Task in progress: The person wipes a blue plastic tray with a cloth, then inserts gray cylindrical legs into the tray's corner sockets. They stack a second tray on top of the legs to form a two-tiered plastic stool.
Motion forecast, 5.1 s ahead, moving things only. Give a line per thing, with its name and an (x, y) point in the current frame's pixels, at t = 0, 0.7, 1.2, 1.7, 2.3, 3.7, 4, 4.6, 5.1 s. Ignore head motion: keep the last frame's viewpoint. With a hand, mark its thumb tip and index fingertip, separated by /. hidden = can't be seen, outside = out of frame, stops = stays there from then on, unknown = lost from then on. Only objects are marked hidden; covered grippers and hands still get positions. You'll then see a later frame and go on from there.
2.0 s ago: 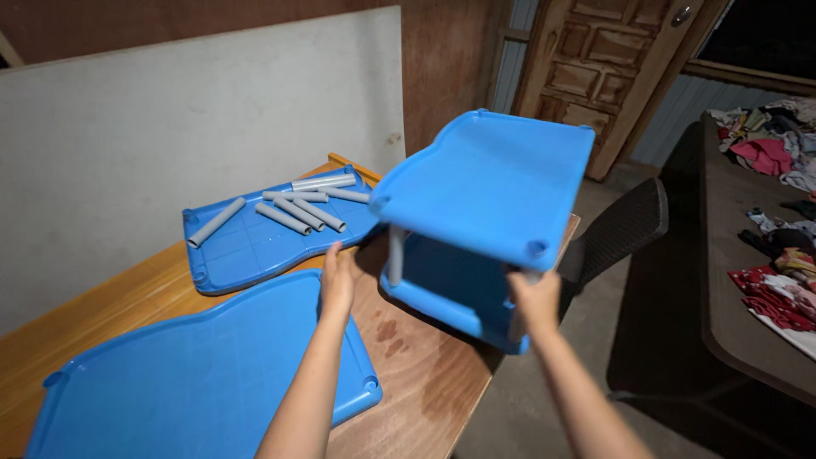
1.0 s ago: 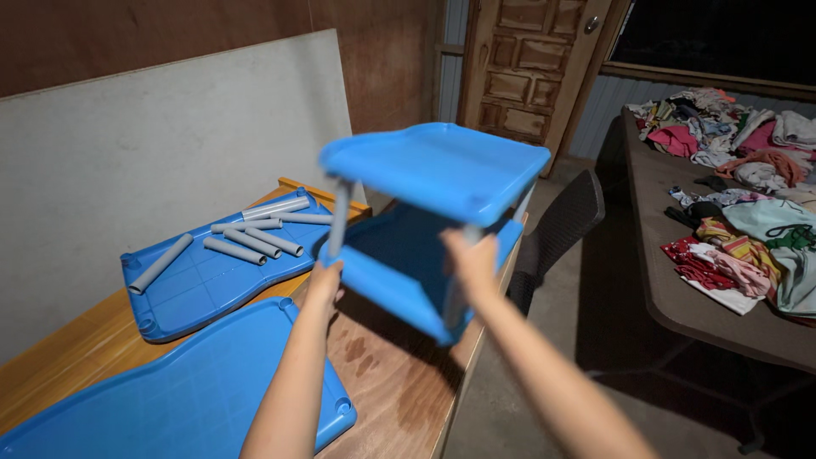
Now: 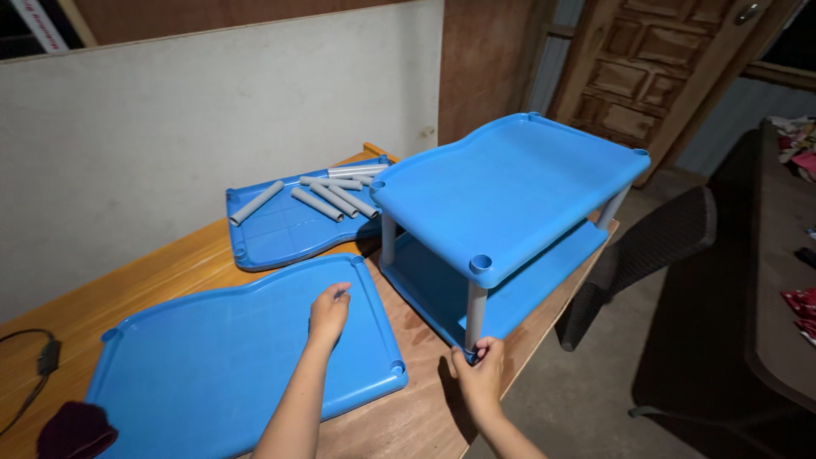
two-tier blue plastic rack: (500, 227) (501, 230) (499, 230) (500, 236) (501, 227) (527, 219) stops
blue plastic tray: (242, 357) (242, 357) (242, 357) (242, 357) (242, 357) (278, 350) (288, 271) (273, 343) (281, 354)
left hand: (346, 294)/(348, 284) (368, 304)/(370, 294) (376, 295)/(376, 284) (385, 255)/(389, 255) (396, 265)/(399, 266) (242, 330)/(238, 320) (183, 319)/(167, 303) (193, 338)/(156, 325) (331, 284)/(319, 265)
right hand: (454, 341)/(483, 339) (469, 316)/(485, 304) (467, 316)/(486, 302) (471, 320)/(488, 305) (494, 316)/(511, 303) (375, 319)/(377, 319) (387, 260)/(396, 247) (385, 315)/(385, 302) (383, 309)/(392, 292)

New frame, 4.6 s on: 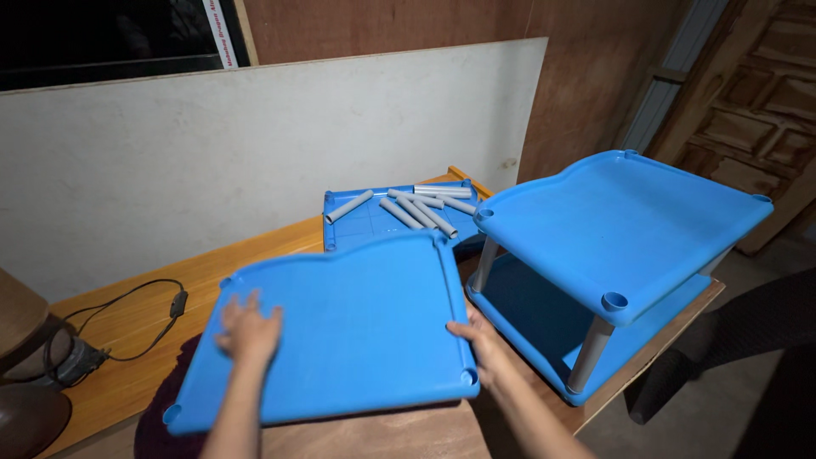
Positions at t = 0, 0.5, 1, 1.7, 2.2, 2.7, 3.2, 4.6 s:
gray plastic tube leg: (435, 218) (435, 218) (435, 218) (433, 210) (436, 215) (412, 268) (437, 286) (648, 243)
gray plastic tube leg: (417, 212) (417, 212) (417, 212) (417, 212) (411, 213) (387, 280) (388, 311) (388, 311)
left hand: (280, 309)/(254, 292) (401, 287)/(393, 268) (395, 272)/(390, 260) (392, 288)/(391, 272) (390, 284)/(389, 270) (364, 276)/(360, 264) (413, 256)/(418, 244) (588, 220)/(606, 226)
right hand: (449, 324)/(450, 313) (446, 320)/(457, 306) (423, 242)/(435, 234) (413, 226)/(428, 213) (426, 226)/(433, 221) (408, 298)/(415, 282) (457, 323)/(442, 304) (648, 196)/(655, 177)

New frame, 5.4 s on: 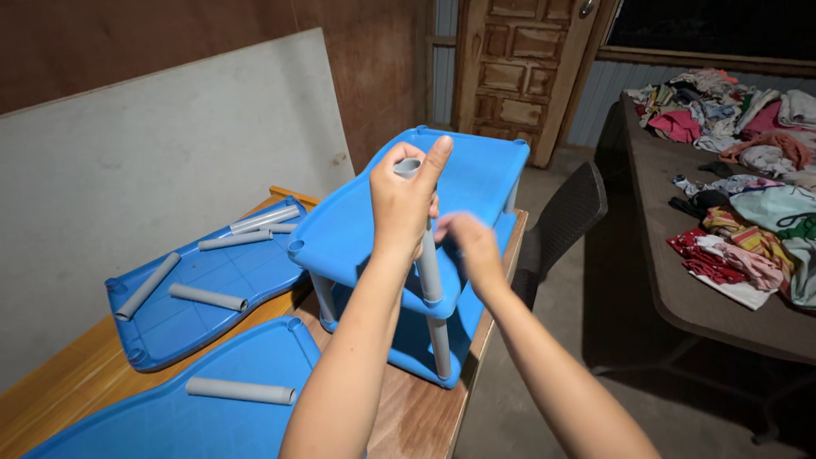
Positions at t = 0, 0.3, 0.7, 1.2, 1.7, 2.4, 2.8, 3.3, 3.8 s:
left hand: (445, 147)/(428, 176) (447, 175)/(433, 195) (455, 171)/(441, 192) (458, 194)/(446, 203) (458, 194)/(442, 208) (458, 182)/(442, 212) (449, 209)/(439, 222) (435, 322)/(416, 268) (436, 319)/(414, 281)
right hand: (454, 220)/(437, 226) (433, 247)/(430, 247) (432, 254)/(428, 249) (432, 256)/(430, 251) (432, 255)/(430, 252) (435, 255)/(430, 248) (436, 257)/(436, 257) (422, 268)/(381, 238) (396, 239)/(417, 256)

